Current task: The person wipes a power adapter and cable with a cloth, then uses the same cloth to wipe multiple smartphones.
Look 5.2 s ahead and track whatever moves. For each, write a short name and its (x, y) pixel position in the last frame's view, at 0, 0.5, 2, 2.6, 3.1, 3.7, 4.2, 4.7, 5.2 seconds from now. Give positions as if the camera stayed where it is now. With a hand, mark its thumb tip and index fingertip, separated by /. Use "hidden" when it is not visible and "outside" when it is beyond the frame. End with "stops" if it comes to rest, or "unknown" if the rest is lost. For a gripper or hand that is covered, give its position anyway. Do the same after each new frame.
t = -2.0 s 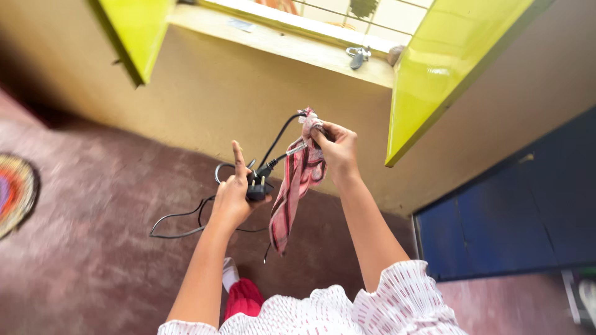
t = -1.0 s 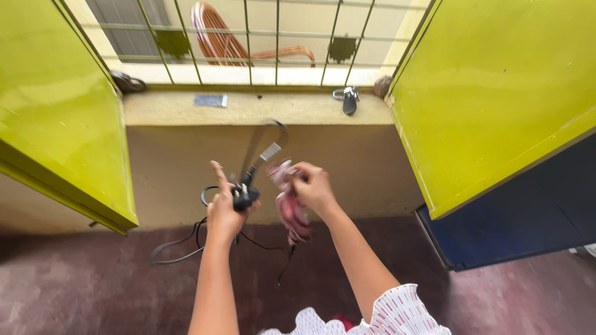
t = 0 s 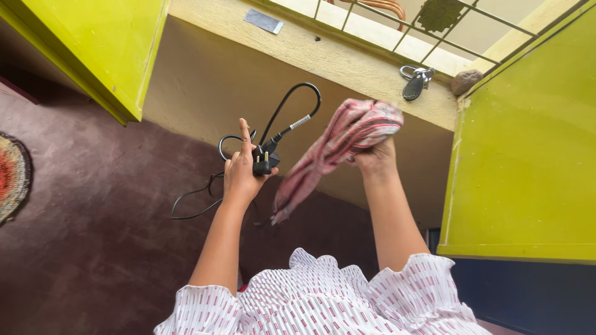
black power adapter with cable and plug: (264, 162) (283, 184) (266, 206) (270, 206) (270, 207) (277, 209) (280, 211) stops
pink striped cloth: (345, 140) (335, 147) (332, 169) (325, 189) (327, 186) (329, 186) (336, 188) (339, 189) (334, 189)
left hand: (276, 174)/(238, 120) (291, 199)/(267, 138) (276, 220)/(249, 160) (278, 222)/(251, 162) (278, 222)/(248, 162) (286, 226)/(258, 164) (290, 228)/(259, 167) (293, 230)/(269, 167) (291, 226)/(261, 166)
right hand: (376, 102)/(370, 107) (349, 118)/(345, 119) (337, 151)/(337, 144) (342, 154)/(332, 156) (340, 155)/(338, 156) (345, 151)/(337, 148) (349, 153)/(342, 159) (344, 159)/(342, 155) (350, 158)/(339, 159)

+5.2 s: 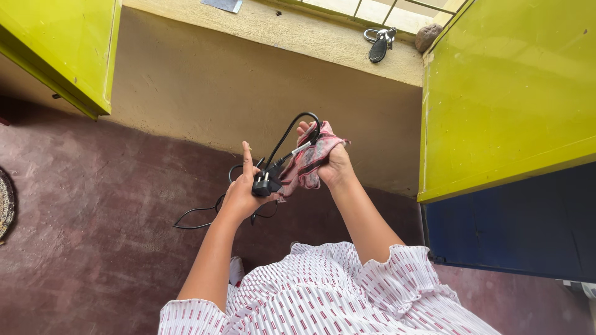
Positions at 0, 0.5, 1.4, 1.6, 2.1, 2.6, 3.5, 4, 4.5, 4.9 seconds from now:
black power adapter with cable and plug: (266, 182) (269, 187) (276, 190) (280, 177) (283, 164) (282, 161) (284, 196) (300, 200) (296, 176) (291, 169)
pink striped cloth: (313, 156) (310, 166) (317, 176) (321, 166) (331, 164) (319, 161) (316, 176) (326, 182) (321, 160) (330, 155)
left hand: (277, 198)/(239, 143) (278, 203)/(246, 145) (286, 208)/(257, 147) (292, 196)/(260, 136) (291, 180)/(267, 120) (290, 178)/(266, 118) (291, 213)/(266, 155) (308, 212)/(275, 163) (306, 191)/(273, 137) (299, 188)/(278, 132)
right hand: (324, 124)/(314, 127) (325, 129)/(316, 131) (327, 129)/(323, 127) (334, 122)/(336, 131) (345, 115)/(334, 125) (319, 140)/(316, 138) (330, 145)/(326, 153) (339, 145)/(333, 158) (329, 119)/(331, 113) (339, 113)/(338, 124)

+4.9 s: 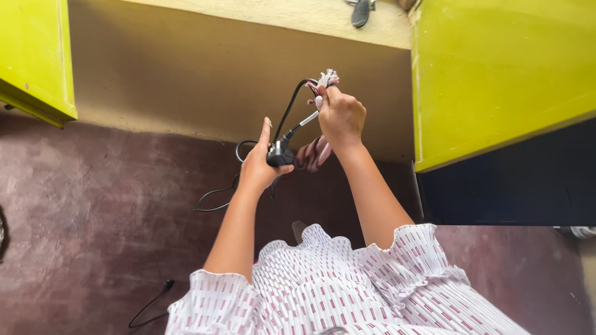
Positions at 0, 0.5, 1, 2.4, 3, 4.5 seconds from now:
black power adapter with cable and plug: (280, 154) (271, 146) (261, 148) (278, 169) (276, 165) (267, 177)
pink striped cloth: (319, 135) (367, 116) (335, 169) (302, 139) (306, 126) (313, 142)
left hand: (291, 172)/(262, 117) (288, 159)/(255, 106) (279, 162)/(241, 108) (291, 188)/(261, 127) (279, 187)/(270, 124) (267, 197)/(257, 129)
right hand: (324, 90)/(324, 101) (405, 65)/(388, 60) (318, 150)/(315, 151) (302, 123)/(298, 115) (315, 97)/(307, 106) (300, 109)/(306, 106)

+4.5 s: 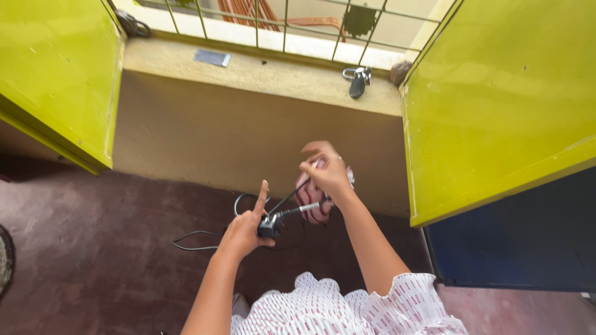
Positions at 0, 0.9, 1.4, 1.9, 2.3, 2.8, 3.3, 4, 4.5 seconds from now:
black power adapter with cable and plug: (270, 226) (235, 226) (247, 224) (235, 190) (238, 171) (239, 171) (232, 167) (225, 212) (207, 208)
pink striped cloth: (314, 194) (274, 207) (250, 198) (236, 163) (239, 146) (238, 147) (228, 144) (208, 183) (292, 185)
left hand: (269, 245)/(263, 181) (230, 249)/(227, 178) (246, 247)/(249, 215) (233, 209)/(227, 186) (240, 188)/(232, 167) (241, 187)/(230, 168) (239, 183)/(226, 159) (226, 234)/(228, 201) (221, 218)/(175, 173)
right hand: (302, 165)/(307, 162) (237, 170)/(241, 171) (221, 167)/(221, 167) (297, 65)/(308, 61) (309, 74)/(313, 58) (310, 63)/(312, 64) (263, 129)/(262, 140) (241, 219)/(242, 197) (318, 158)/(310, 156)

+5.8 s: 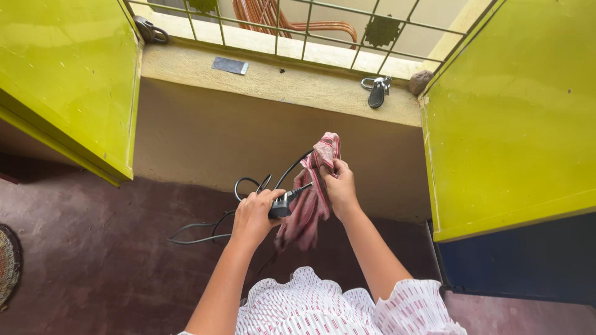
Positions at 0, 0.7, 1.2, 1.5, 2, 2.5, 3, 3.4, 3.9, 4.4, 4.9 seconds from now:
black power adapter with cable and plug: (280, 205) (271, 205) (272, 209) (283, 214) (243, 213) (253, 234) (245, 248) (244, 248) (249, 242) (252, 229) (258, 222)
pink striped cloth: (314, 186) (340, 185) (320, 196) (327, 186) (395, 176) (312, 193) (320, 195) (317, 200) (332, 193) (333, 187) (343, 192)
left hand: (289, 221)/(282, 192) (282, 225)/(275, 195) (281, 226)/(276, 197) (289, 234)/(287, 202) (264, 212)/(252, 192) (235, 192)/(266, 197) (248, 197)/(264, 208) (254, 201)/(262, 207) (262, 194)/(266, 200) (269, 182)/(272, 190) (281, 179)/(281, 189)
right hand: (319, 165)/(318, 157) (361, 147)/(352, 151) (343, 154)/(327, 164) (351, 157)/(345, 175) (402, 145)/(386, 145) (295, 161)/(278, 172) (319, 163)/(312, 169) (318, 173)/(312, 176) (330, 154)/(321, 154) (325, 164)/(316, 163) (344, 159)/(335, 157)

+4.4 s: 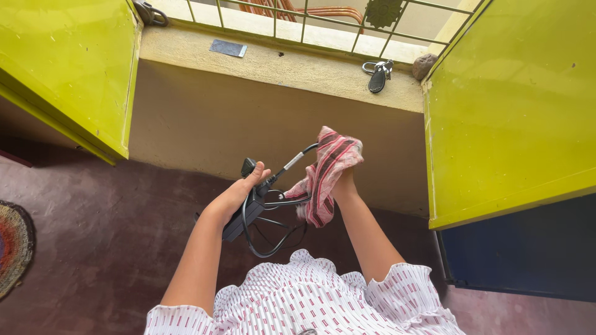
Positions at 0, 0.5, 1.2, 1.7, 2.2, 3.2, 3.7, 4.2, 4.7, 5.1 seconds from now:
black power adapter with cable and plug: (245, 211) (251, 205) (260, 147) (286, 152) (301, 151) (296, 155) (286, 173) (283, 172) (280, 164) (281, 167)
pink striped cloth: (328, 171) (339, 178) (306, 57) (307, 75) stops
left hand: (261, 164)/(268, 174) (274, 161)/(276, 174) (247, 109)/(259, 123) (263, 117)/(280, 129) (241, 154)/(255, 172) (243, 144)/(279, 136) (258, 139)/(280, 135) (279, 152)/(274, 132) (270, 145)/(269, 133) (264, 151)/(268, 123)
right hand: (320, 148)/(312, 147) (341, 145)/(333, 142) (332, 42)/(329, 39) (281, 156)/(289, 145) (298, 150)/(299, 137) (317, 129)/(301, 137) (336, 119)/(318, 128) (319, 114)/(294, 134) (312, 136)/(292, 141) (308, 162)/(290, 159)

